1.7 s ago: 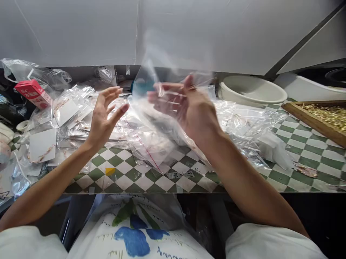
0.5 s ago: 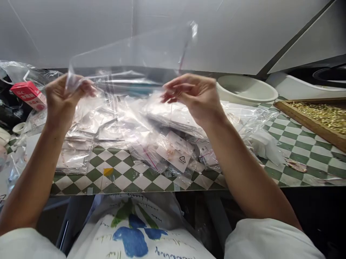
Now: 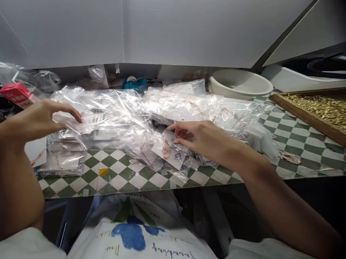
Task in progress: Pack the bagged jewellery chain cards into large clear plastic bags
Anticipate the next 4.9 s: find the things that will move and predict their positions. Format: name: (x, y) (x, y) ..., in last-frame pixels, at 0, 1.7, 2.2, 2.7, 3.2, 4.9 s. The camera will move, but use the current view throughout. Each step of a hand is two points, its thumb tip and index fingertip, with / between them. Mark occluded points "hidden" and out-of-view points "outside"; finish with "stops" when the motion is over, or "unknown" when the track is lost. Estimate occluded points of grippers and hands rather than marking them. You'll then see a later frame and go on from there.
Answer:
large clear zip bag: (111, 119) (116, 139) (121, 117) (133, 106) (141, 104) (156, 150)
stack of bagged chain cards with recycling mark: (169, 150) (180, 163) (149, 129) (169, 113) (162, 103) (118, 142)
left hand: (96, 96)/(88, 89) (124, 138)/(126, 145) (124, 129)/(135, 122) (140, 101)/(155, 112) (147, 86)/(168, 89) (164, 88)/(153, 92)
right hand: (170, 141)/(166, 131) (180, 147)/(183, 160) (152, 118)/(154, 129) (174, 114)/(177, 115) (165, 104)/(168, 109) (124, 149)/(136, 149)

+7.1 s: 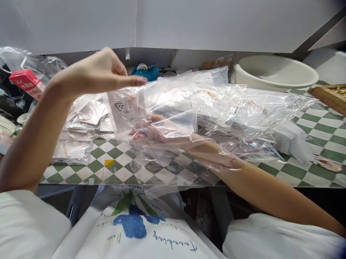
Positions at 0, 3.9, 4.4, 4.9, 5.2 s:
large clear zip bag: (170, 140) (144, 129) (145, 126) (147, 135) (147, 137)
stack of bagged chain cards with recycling mark: (127, 112) (121, 134) stops
stack of bagged chain cards: hidden hidden (173, 125) (132, 132) (122, 132)
left hand: (145, 92)/(121, 99) (163, 143)/(157, 152) (174, 139)/(171, 145) (111, 118)/(99, 132) (111, 127)/(101, 137)

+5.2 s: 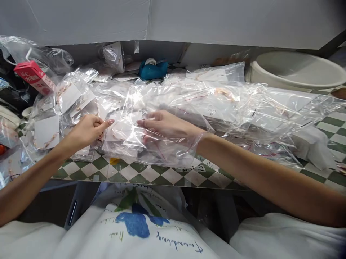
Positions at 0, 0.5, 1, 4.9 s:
large clear zip bag: (154, 135) (162, 133) (159, 136) (170, 148)
stack of bagged chain cards: (129, 129) (140, 124) (128, 127) (130, 127)
left hand: (117, 123)/(106, 133) (118, 123)/(114, 131) unknown
right hand: (131, 128)/(142, 130) (145, 125)/(161, 129) (136, 131)/(144, 129) (144, 122)/(139, 128)

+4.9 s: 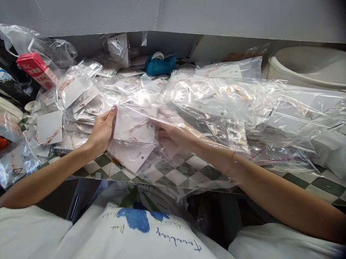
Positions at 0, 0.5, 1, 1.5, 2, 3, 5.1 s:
large clear zip bag: (176, 147) (176, 151) (177, 117) (184, 149) (178, 144) (177, 147) (172, 108)
stack of bagged chain cards with recycling mark: (130, 153) (130, 160) (130, 137) (123, 151) (127, 149) (124, 153) (122, 143)
stack of bagged chain cards: (134, 124) (131, 131) (127, 111) (131, 124) (131, 122) (127, 130) (121, 119)
left hand: (118, 103)/(124, 116) (132, 126)/(124, 128) (127, 111)/(120, 104) (134, 131)/(127, 120) (130, 121)/(127, 124) (136, 137)/(132, 134) (124, 118)/(119, 118)
right hand: (149, 120)/(143, 126) (140, 126)/(149, 133) (147, 136)/(156, 141) (136, 142)/(142, 149) (139, 126)/(139, 130) (139, 136)/(141, 128) unknown

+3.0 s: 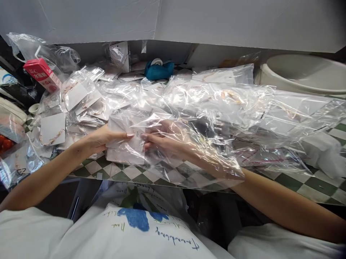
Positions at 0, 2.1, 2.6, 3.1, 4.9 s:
large clear zip bag: (176, 147) (171, 111) (163, 126) (160, 135) (179, 140)
stack of bagged chain cards with recycling mark: (125, 153) (124, 143) (126, 151) (124, 156) (124, 156)
stack of bagged chain cards: (128, 131) (121, 121) (125, 129) (124, 144) (124, 144)
stack of bagged chain cards: hidden hidden (194, 126) (183, 134) (127, 127)
left hand: (137, 138)/(132, 135) (125, 120)/(120, 120) (132, 128)/(126, 127) (128, 117)/(109, 125) (114, 130)/(105, 137)

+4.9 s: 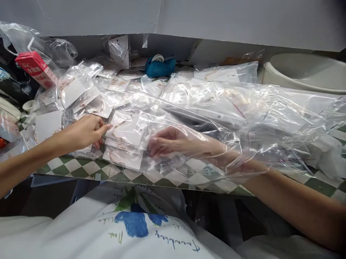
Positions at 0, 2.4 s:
large clear zip bag: (181, 140) (160, 144)
stack of bagged chain cards: (128, 127) (131, 138)
left hand: (114, 129)/(104, 136) (218, 109)/(197, 134)
right hand: (145, 140)/(151, 149) (208, 131)/(200, 128)

